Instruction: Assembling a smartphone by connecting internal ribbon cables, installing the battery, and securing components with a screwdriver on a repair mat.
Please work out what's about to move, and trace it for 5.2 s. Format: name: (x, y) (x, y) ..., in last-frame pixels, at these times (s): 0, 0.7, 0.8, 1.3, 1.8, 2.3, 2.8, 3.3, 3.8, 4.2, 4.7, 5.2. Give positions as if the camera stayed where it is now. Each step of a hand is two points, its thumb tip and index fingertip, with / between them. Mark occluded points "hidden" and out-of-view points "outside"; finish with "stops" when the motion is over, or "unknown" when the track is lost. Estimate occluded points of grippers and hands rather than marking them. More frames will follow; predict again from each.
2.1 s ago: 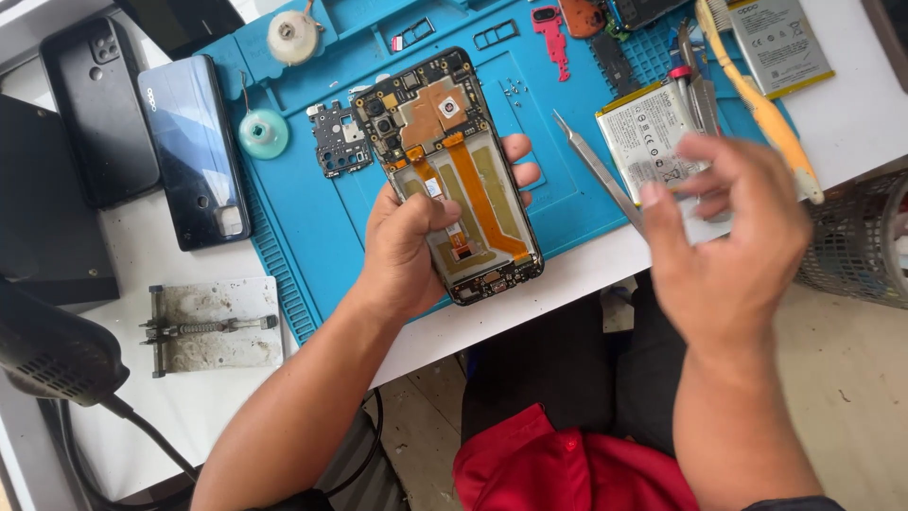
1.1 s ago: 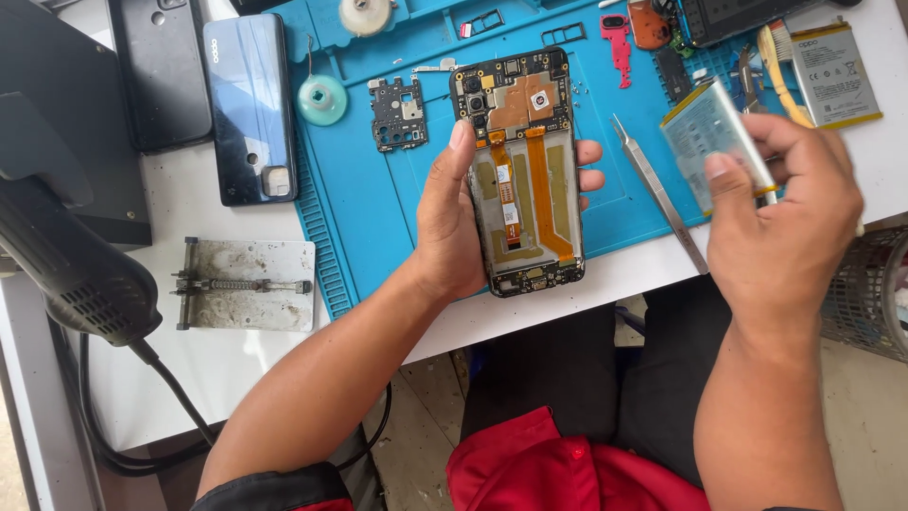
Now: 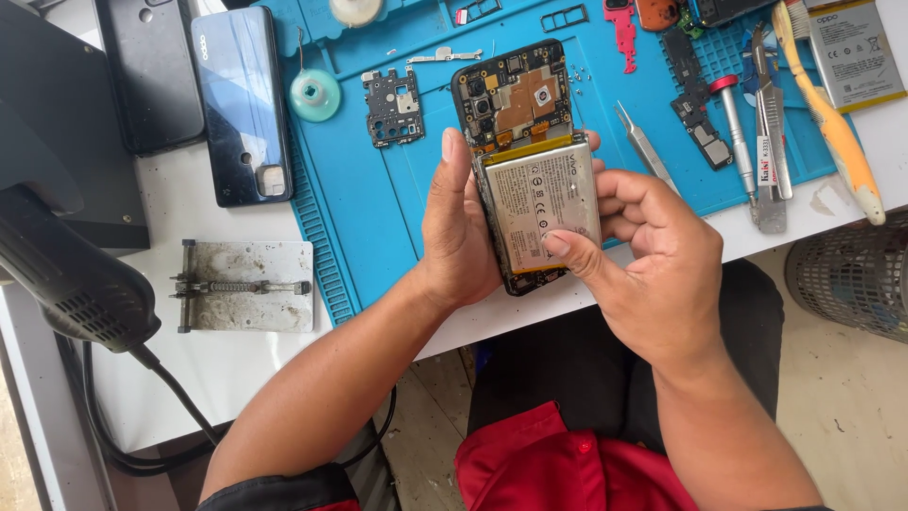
left hand: (449, 138)/(569, 125) (470, 146)/(582, 137) (486, 149)/(580, 136) (530, 196)/(574, 135) (535, 198)/(581, 135) (536, 205)/(590, 141) (529, 148)/(580, 129) (532, 157)/(576, 129) (532, 160)/(577, 133) (529, 156)/(586, 149) (539, 163)/(578, 131) (532, 155)/(578, 130)
right hand: (548, 236)/(583, 184) (540, 233)/(587, 177) (539, 237)/(585, 178) (548, 238)/(587, 180) (622, 205)/(630, 188) (604, 235)/(618, 194) (581, 243)/(611, 174) (583, 244)/(609, 177) (585, 244)/(608, 177) (594, 241)/(610, 178) (601, 238)/(610, 174) (602, 237)/(613, 179)

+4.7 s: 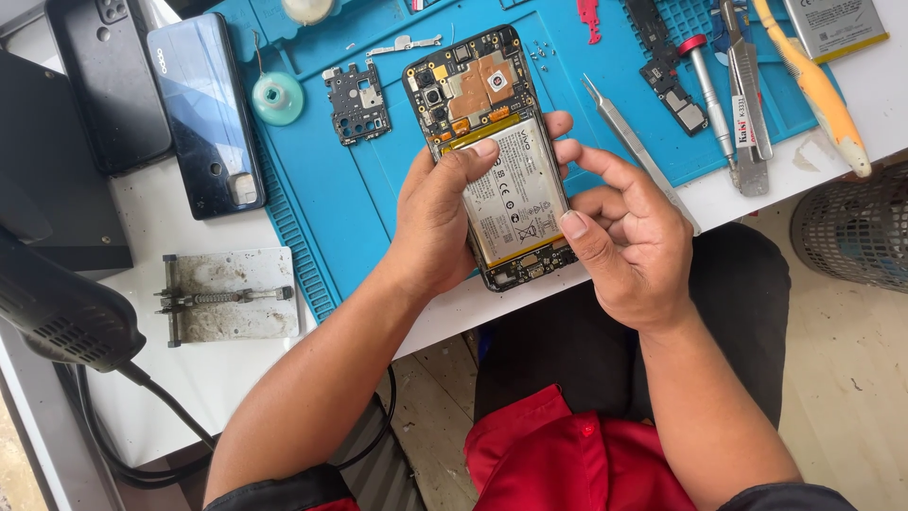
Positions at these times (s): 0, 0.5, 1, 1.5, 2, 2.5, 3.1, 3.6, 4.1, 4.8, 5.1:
opened smartphone chassis: (491, 158) (486, 153) (471, 143) (466, 148) (463, 147) (463, 154) (463, 149) (470, 146) (470, 147) stops
silver Vivo battery with yellow edges: (509, 193) (506, 188) (493, 176) (488, 179) (484, 177) (484, 183) (484, 178) (490, 175) (490, 176) stops
black loudspeaker module: (674, 98) (674, 98) (674, 98) (674, 98) (674, 98) (664, 82) (731, 60) (764, 71) (752, 92) (534, 239) (528, 242)
left hand: (495, 147)/(536, 110) (487, 139)/(537, 109) (458, 142)/(530, 97) (444, 140)/(519, 97) (455, 146)/(519, 96) (451, 149)/(529, 111) (451, 147)/(531, 109) (455, 146)/(540, 110) (455, 145)/(538, 110) (445, 139)/(525, 105) (447, 139)/(521, 108)
right hand: (571, 218)/(577, 151) (573, 216)/(581, 155) (592, 216)/(584, 160) (560, 229)/(562, 177) (549, 229)/(553, 177) (669, 112)/(683, 84) (726, 86)/(747, 85) (750, 118)/(780, 79) (743, 139)/(807, 35) (536, 258)/(559, 193) (528, 257)/(552, 199)

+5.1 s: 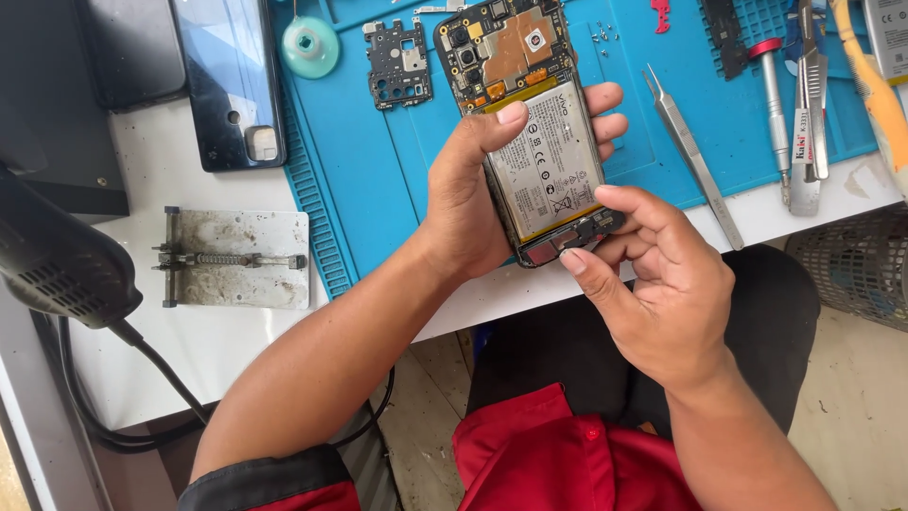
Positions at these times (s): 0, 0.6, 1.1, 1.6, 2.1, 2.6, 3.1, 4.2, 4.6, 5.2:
opened smartphone chassis: (526, 126) (520, 126) (519, 128) (519, 128) (520, 127) (519, 128) (528, 134) (514, 130) (514, 126) (558, 110)
silver Vivo battery with yellow edges: (543, 162) (539, 160) (539, 160) (539, 161) (539, 160) (540, 159) (545, 167) (537, 163) (538, 160) (580, 140)
black loudspeaker module: (572, 237) (580, 266) (601, 249) (611, 246) (612, 249) (608, 249) (578, 249) (568, 238) (572, 237) (608, 227)
left hand: (515, 114)/(596, 89) (509, 114)/(601, 90) (509, 112)/(598, 87) (507, 110)/(600, 89) (509, 111)/(600, 89) (509, 109)/(596, 89) (526, 123)/(603, 97) (529, 121)/(586, 83) (513, 116)/(591, 82) (589, 155)/(628, 100)
right hand: (572, 253)/(607, 195) (606, 289)/(619, 296) (621, 275)/(635, 277) (627, 273)/(644, 276) (628, 277)/(645, 280) (629, 277)/(655, 270) (610, 238)/(619, 215) (573, 232)/(624, 199) (575, 232)/(590, 190) (629, 212)/(621, 174)

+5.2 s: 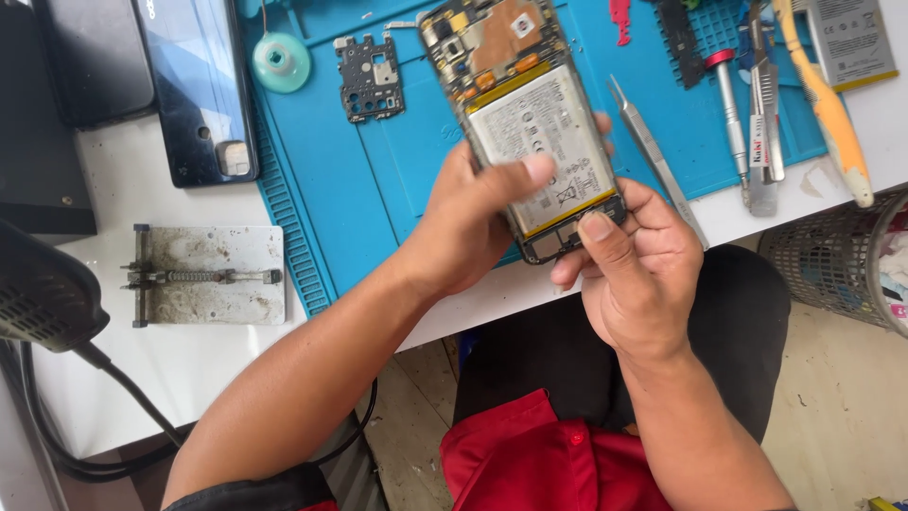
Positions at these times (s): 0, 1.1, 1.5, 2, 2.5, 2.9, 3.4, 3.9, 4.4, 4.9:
opened smartphone chassis: (521, 122) (574, 91) (593, 88) (595, 88) (586, 98) (581, 115) (582, 122) (572, 129) (582, 137) (567, 195)
silver Vivo battery with yellow edges: (541, 150) (589, 126) (603, 129) (606, 132) (596, 135) (591, 148) (591, 149) (584, 153) (596, 160) (595, 197)
black loudspeaker module: (575, 233) (614, 212) (618, 217) (619, 218) (613, 220) (613, 224) (618, 224) (620, 222) (635, 227) (649, 226)
left hand: (547, 165)/(585, 111) (610, 230)/(615, 169) (615, 246)/(621, 171) (622, 248)/(629, 177) (602, 244)/(614, 182) (602, 254)/(609, 188) (617, 267)/(614, 193) (603, 266)/(609, 185) (633, 279)/(617, 201) (625, 309)/(628, 239)
right hand: (593, 218)/(586, 181) (659, 196)/(631, 155) (670, 206)/(644, 163) (667, 211)/(645, 162) (660, 208)/(642, 162) (656, 209)/(638, 163) (666, 205)/(645, 160) (665, 204)/(627, 163) (671, 206)/(648, 162) (673, 180)/(646, 159)

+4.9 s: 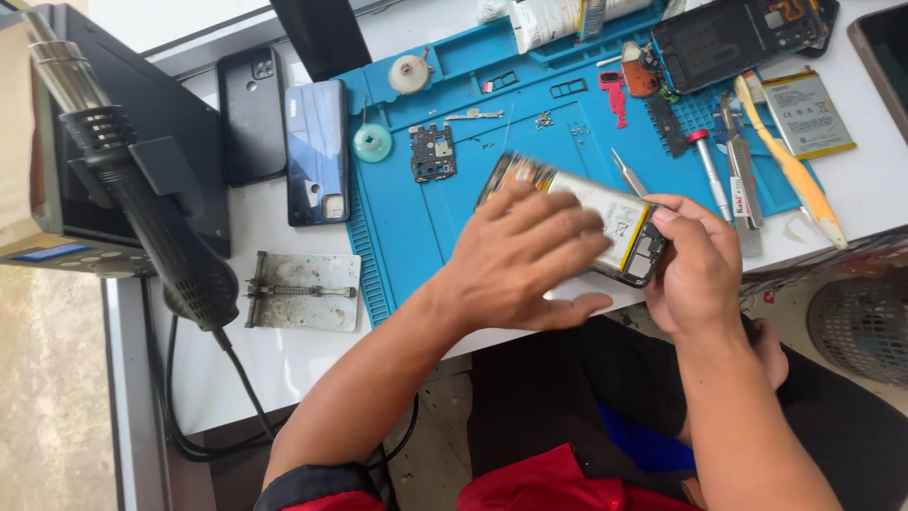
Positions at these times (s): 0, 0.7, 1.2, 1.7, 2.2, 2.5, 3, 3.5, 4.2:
opened smartphone chassis: (572, 220) (525, 219) stops
silver Vivo battery with yellow edges: (593, 221) (548, 216) (554, 216) (554, 217) (545, 217) stops
black loudspeaker module: (647, 253) (595, 208) stops
metal tweezers: (637, 190) (637, 190) (670, 181) stops
left hand: (613, 297)/(609, 241) (580, 260)/(562, 170) (591, 256)/(560, 171) (596, 247)/(559, 171) (462, 145)/(423, 118) (458, 153)/(410, 137) (454, 162)/(409, 133) (460, 165)/(411, 131) (461, 169)/(415, 134)
right hand: (660, 213)/(640, 200) (650, 203)/(661, 176) (679, 200)/(680, 180) (626, 223)/(625, 215) (621, 234)/(613, 231) stops

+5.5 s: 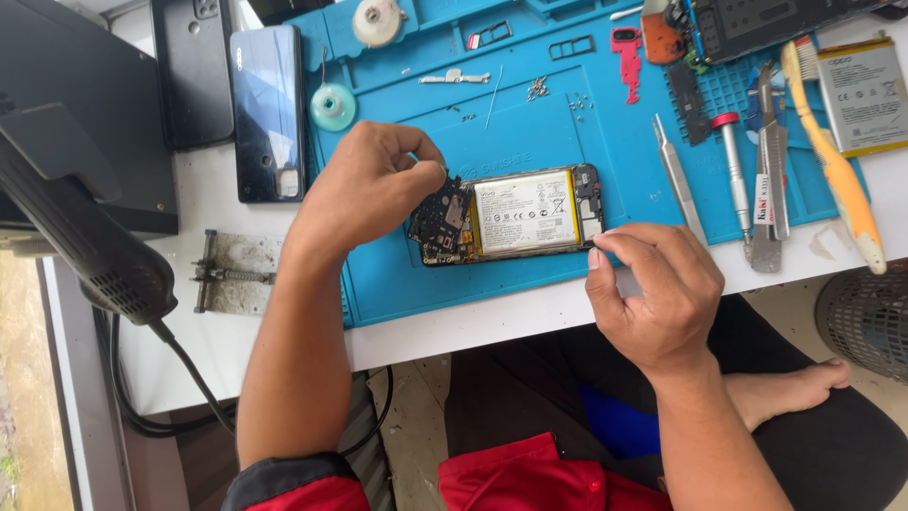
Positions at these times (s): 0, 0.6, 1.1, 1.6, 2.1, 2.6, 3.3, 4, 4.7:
left hand: (424, 180)/(449, 180) (408, 198)/(420, 207) (425, 182)/(400, 206) (429, 188)/(416, 201) (437, 187)/(422, 200) (445, 237)/(431, 190) (440, 276)/(430, 196) (450, 249)/(431, 187) (456, 248)/(462, 188)

